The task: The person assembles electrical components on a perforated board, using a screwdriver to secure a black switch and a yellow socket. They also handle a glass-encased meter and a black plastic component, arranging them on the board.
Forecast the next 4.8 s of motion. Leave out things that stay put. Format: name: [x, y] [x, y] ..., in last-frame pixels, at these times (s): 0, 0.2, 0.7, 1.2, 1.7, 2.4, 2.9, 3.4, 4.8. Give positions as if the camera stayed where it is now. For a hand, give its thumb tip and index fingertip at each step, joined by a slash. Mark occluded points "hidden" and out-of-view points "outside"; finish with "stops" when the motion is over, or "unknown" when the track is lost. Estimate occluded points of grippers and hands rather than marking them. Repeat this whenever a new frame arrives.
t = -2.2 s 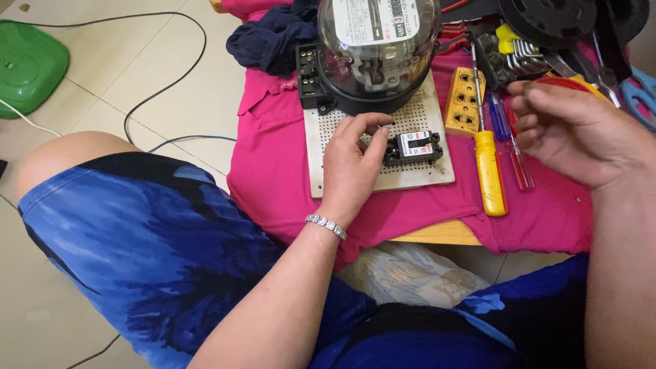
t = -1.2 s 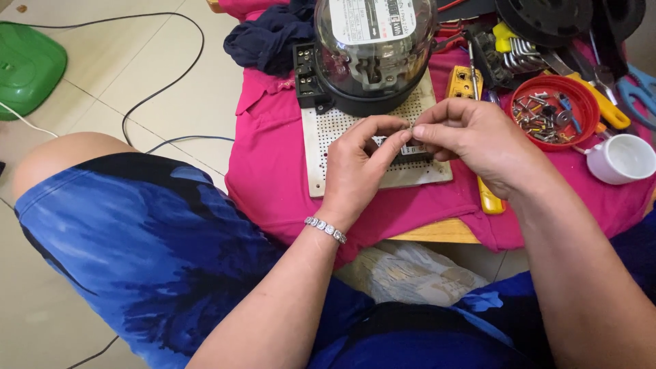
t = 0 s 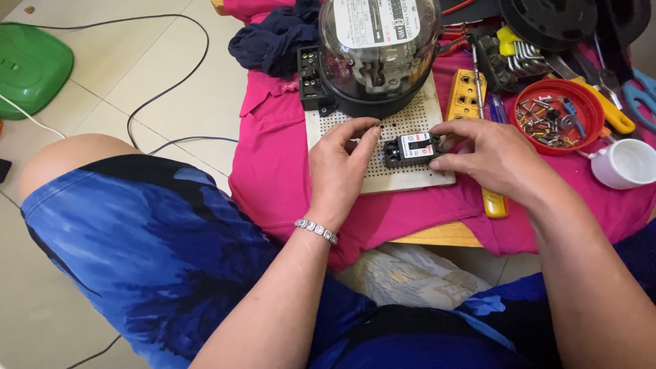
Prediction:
black switch with white label: [413, 149] [412, 149] [413, 147] [413, 148] [411, 147] [410, 147] [408, 147] [406, 149] [392, 142]
small metal screw: [380, 125] [383, 134] [389, 146] [386, 141] [381, 141] [387, 142] hidden hidden hidden
left hand: [375, 134]/[376, 126] [377, 148]/[381, 135] [380, 157]/[386, 141] [375, 160]/[388, 135] [374, 149]/[379, 139] [378, 150]/[383, 143] [379, 152]/[374, 144] [369, 150]/[372, 147] [381, 166]/[391, 132]
right hand: [435, 170]/[434, 133] [435, 171]/[436, 135] [434, 171]/[433, 135] [434, 170]/[433, 136] [434, 170]/[432, 135] [433, 169]/[430, 136] [431, 169]/[429, 137] [430, 170]/[431, 136] [486, 139]/[501, 110]

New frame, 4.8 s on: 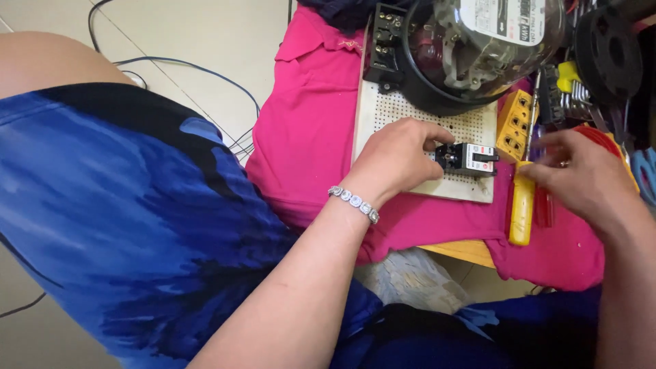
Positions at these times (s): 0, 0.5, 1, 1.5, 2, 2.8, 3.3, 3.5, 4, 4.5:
yellow and red screwdriver: [524, 184] [525, 180] outside outside outside [635, 91] [604, 93] [595, 95] [587, 92] [582, 93]
right hand: [526, 174]/[545, 150] [514, 198]/[544, 193] outside outside [603, 155]/[625, 138] [533, 128]/[531, 115] [515, 130]/[514, 118] [505, 136]/[509, 126] [494, 147]/[483, 135] [490, 143]/[492, 138]

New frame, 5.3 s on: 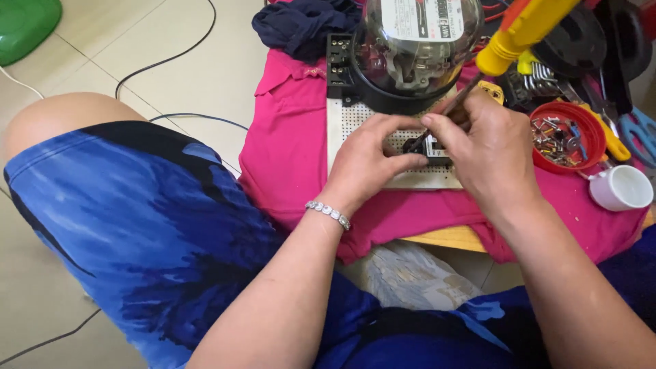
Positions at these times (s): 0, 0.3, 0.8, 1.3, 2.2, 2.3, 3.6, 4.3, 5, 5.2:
yellow and red screwdriver: [500, 53] [496, 65] [498, 56] [479, 54] [476, 49] [474, 48] [489, 50] [490, 42] [499, 47] [503, 27]
left hand: [421, 165]/[417, 129] [419, 151]/[412, 147] [419, 152]/[414, 147] [419, 151]/[416, 148] [417, 153]/[417, 141] [421, 156]/[416, 141] [417, 151]/[416, 143] stops
right hand: [434, 121]/[437, 115] [426, 135]/[445, 117] [469, 95]/[452, 15] [423, 82]/[447, 47] [448, 89]/[456, 27] [441, 92]/[459, 21] [452, 95]/[472, 22] [462, 60]/outside [471, 3]/outside outside

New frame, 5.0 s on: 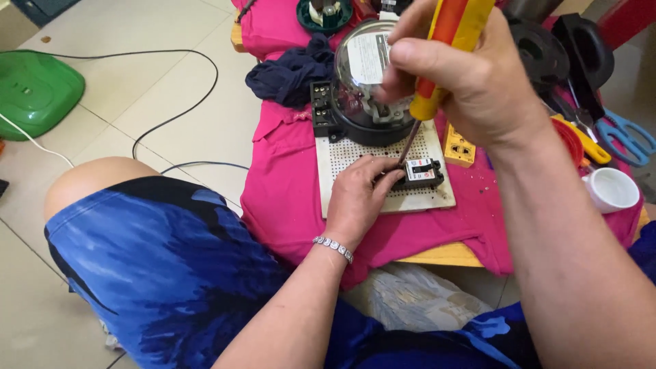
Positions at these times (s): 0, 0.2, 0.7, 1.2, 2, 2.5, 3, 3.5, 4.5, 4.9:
yellow and red screwdriver: [435, 82] [434, 67] [434, 78] [432, 63] [438, 56] [431, 61] [420, 58] [441, 45] [574, 44] [586, 101]
left hand: [398, 175]/[396, 164] [398, 176]/[394, 165] [398, 177]/[396, 167] [399, 177]/[397, 167] [398, 180]/[399, 168] [397, 179]/[398, 166] [396, 179]/[398, 167] [397, 179]/[399, 165] [397, 193]/[396, 164] [403, 195]/[395, 164]
right hand: [402, 52]/[397, 29] [396, 34]/[405, 39] [393, 46]/[398, 47] [402, 19]/[416, 33] [405, 24]/[413, 34] [392, 44]/[391, 43] [378, 45]/[394, 53] [399, 30]/[402, 36] outside [647, 42]/[628, 46]

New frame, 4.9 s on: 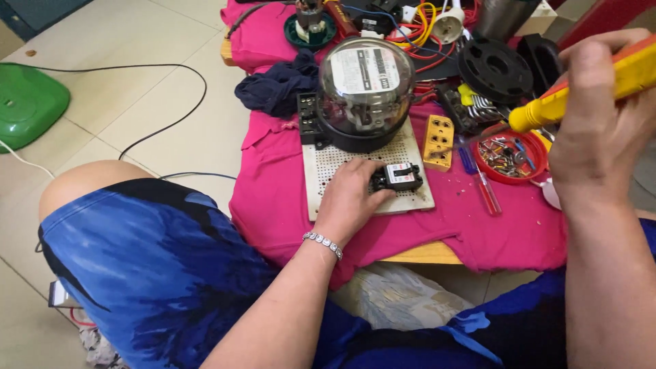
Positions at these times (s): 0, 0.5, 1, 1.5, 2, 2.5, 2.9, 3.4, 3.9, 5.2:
yellow and red screwdriver: [548, 108] [504, 162] [485, 176] [458, 171] stops
perforated board with glass-domed meter: [364, 145] [364, 145] [364, 145] [364, 145] [365, 143] [366, 140] [369, 138] [379, 139] [358, 126] [329, 136]
black switch with white label: [398, 177] [398, 177] [398, 177] [398, 177] [398, 177] [398, 176] [415, 162] [428, 162] [427, 143] [385, 113]
left hand: [388, 196]/[381, 166] [370, 177]/[367, 146] [327, 159]/[308, 161] [319, 157]/[311, 159] [301, 114]/[300, 121] [314, 99]/[304, 112] [312, 108]/[320, 120] [318, 112]/[300, 122] [290, 115]/[273, 121] [311, 150]/[263, 168]
right hand: [590, 55]/[576, 58] [480, 179]/[495, 150] [464, 198]/[467, 166] [496, 197]/[485, 152] [428, 171]/[436, 183] [422, 164]/[428, 171] [458, 146]/[444, 164] [490, 155]/[479, 176] [405, 187]/[399, 177] [400, 149]/[395, 141]

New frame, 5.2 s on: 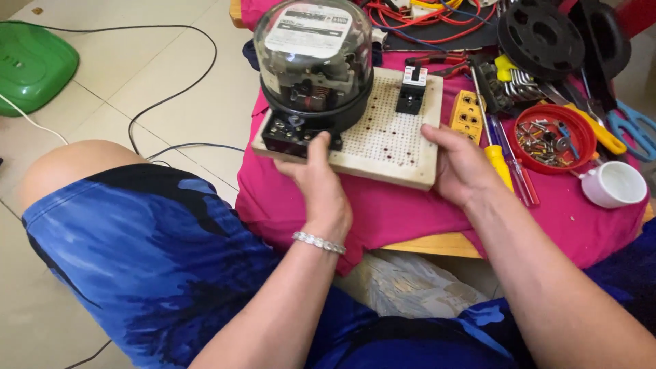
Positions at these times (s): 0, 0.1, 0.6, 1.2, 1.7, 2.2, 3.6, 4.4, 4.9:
yellow socket: [466, 115] [466, 115] [466, 115] [466, 115] [466, 115] [473, 110] [451, 123] [431, 149] [417, 146]
left hand: [328, 128]/[277, 146] [345, 131]/[293, 153] [351, 150]/[312, 170] [396, 182]/[392, 178] [414, 184]/[422, 168] [419, 192]/[419, 169] [410, 154]/[404, 136] [415, 155]/[391, 124] [404, 143]/[384, 121]
right hand: [426, 128]/[421, 119] [434, 116]/[430, 111] [421, 126]/[434, 115] [458, 126]/[453, 119] [462, 133]/[488, 116] [457, 138]/[469, 114] [443, 153]/[469, 105] [442, 171]/[466, 126] [446, 178]/[450, 143]

